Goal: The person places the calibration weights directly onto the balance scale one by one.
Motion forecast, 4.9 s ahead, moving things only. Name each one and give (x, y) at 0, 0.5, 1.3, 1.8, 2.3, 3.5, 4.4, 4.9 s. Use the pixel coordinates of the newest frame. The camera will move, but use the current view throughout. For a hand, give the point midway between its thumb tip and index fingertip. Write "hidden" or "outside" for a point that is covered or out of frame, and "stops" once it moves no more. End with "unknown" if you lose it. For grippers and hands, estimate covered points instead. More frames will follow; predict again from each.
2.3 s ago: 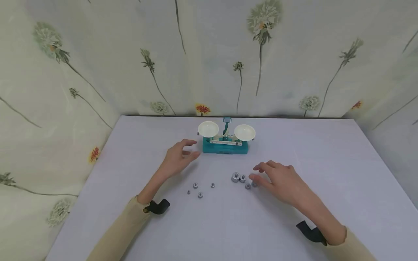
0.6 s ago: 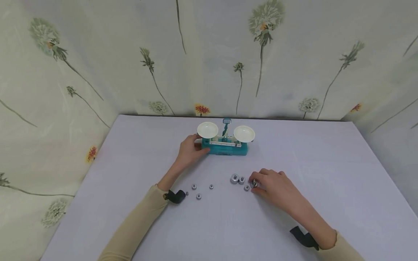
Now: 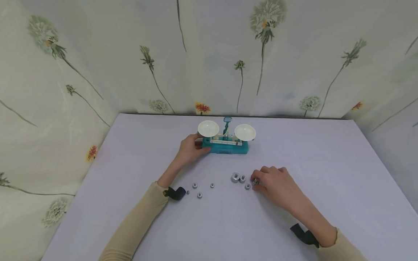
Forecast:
medium silver calibration weight: (256, 182) (258, 174) (257, 163) (254, 152) (252, 141) (245, 132) stops
right hand: (260, 183) (262, 175) (260, 166) (258, 156) (256, 144) (249, 134) stops

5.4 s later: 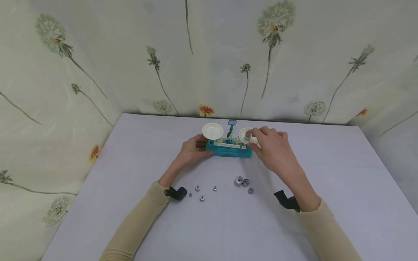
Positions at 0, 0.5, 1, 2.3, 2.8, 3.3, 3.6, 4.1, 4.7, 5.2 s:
right hand: (255, 140) (254, 151) (251, 161) (242, 180) (243, 181) (243, 182) (243, 182) (243, 182) (244, 181) (245, 176)

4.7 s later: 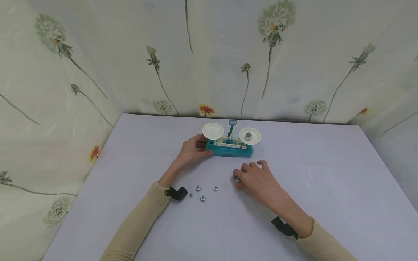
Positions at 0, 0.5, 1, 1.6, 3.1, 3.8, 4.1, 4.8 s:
large silver calibration weight: (238, 179) (241, 175) (246, 169) (253, 160) (259, 140) (256, 135) (253, 134) (251, 135)
right hand: (244, 181) (245, 176) (252, 170) (258, 162) (263, 143) (261, 137) (260, 137) (257, 136)

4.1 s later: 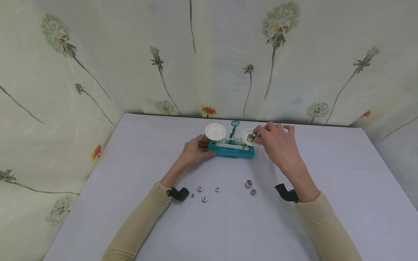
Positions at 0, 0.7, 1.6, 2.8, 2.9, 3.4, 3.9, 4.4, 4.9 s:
right hand: (262, 138) (260, 137) (260, 138) (262, 142) (262, 142) (261, 149) (260, 156) (260, 167) (259, 179)

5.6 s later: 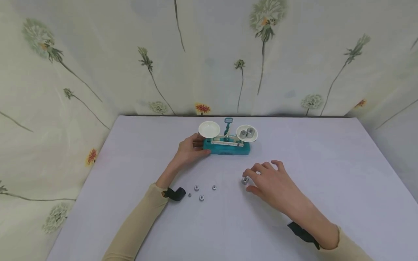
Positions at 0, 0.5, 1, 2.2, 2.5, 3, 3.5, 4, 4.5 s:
medium silver calibration weight: (245, 181) (245, 181) (244, 181) (243, 175) (243, 171) (243, 165) (244, 158) (247, 150) (249, 145)
right hand: (253, 182) (251, 181) (250, 182) (250, 173) (251, 172) (250, 164) (251, 158) (253, 151) (255, 146)

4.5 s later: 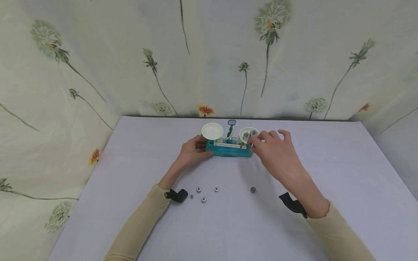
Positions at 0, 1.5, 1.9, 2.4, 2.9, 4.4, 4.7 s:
medium silver calibration weight: (252, 147) (248, 140) stops
right hand: (258, 148) (255, 141) (253, 139) (253, 138) (253, 137) (256, 140) (258, 142)

